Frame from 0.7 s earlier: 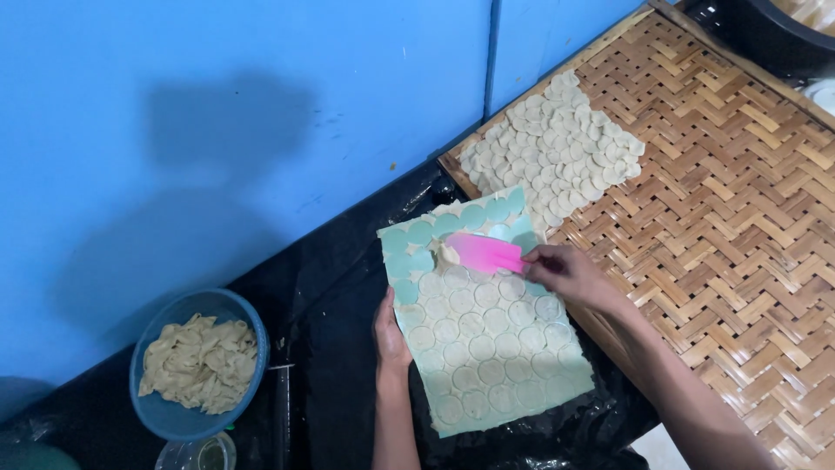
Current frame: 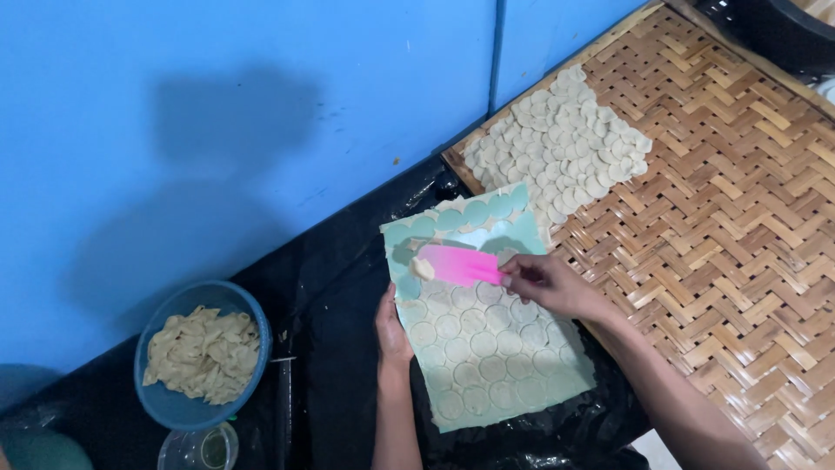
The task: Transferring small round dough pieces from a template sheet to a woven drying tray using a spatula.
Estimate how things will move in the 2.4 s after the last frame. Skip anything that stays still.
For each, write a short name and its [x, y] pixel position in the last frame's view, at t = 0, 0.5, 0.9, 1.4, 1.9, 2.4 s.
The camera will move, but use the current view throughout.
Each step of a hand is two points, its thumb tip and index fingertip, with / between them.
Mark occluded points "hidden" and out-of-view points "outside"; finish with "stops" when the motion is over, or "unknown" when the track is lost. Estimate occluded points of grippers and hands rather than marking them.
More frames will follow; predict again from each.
pink spatula: [463, 266] [451, 264] [455, 263] [610, 138] [621, 78] [640, 68]
small clump of round dough pieces: [423, 268] [410, 267] [415, 260] [580, 113] [588, 62] [594, 65]
right hand: [506, 284]/[502, 285] [488, 283]/[488, 270] [494, 285]/[488, 282] [627, 174]/[628, 173] [636, 101]/[640, 99] [646, 101]/[658, 79]

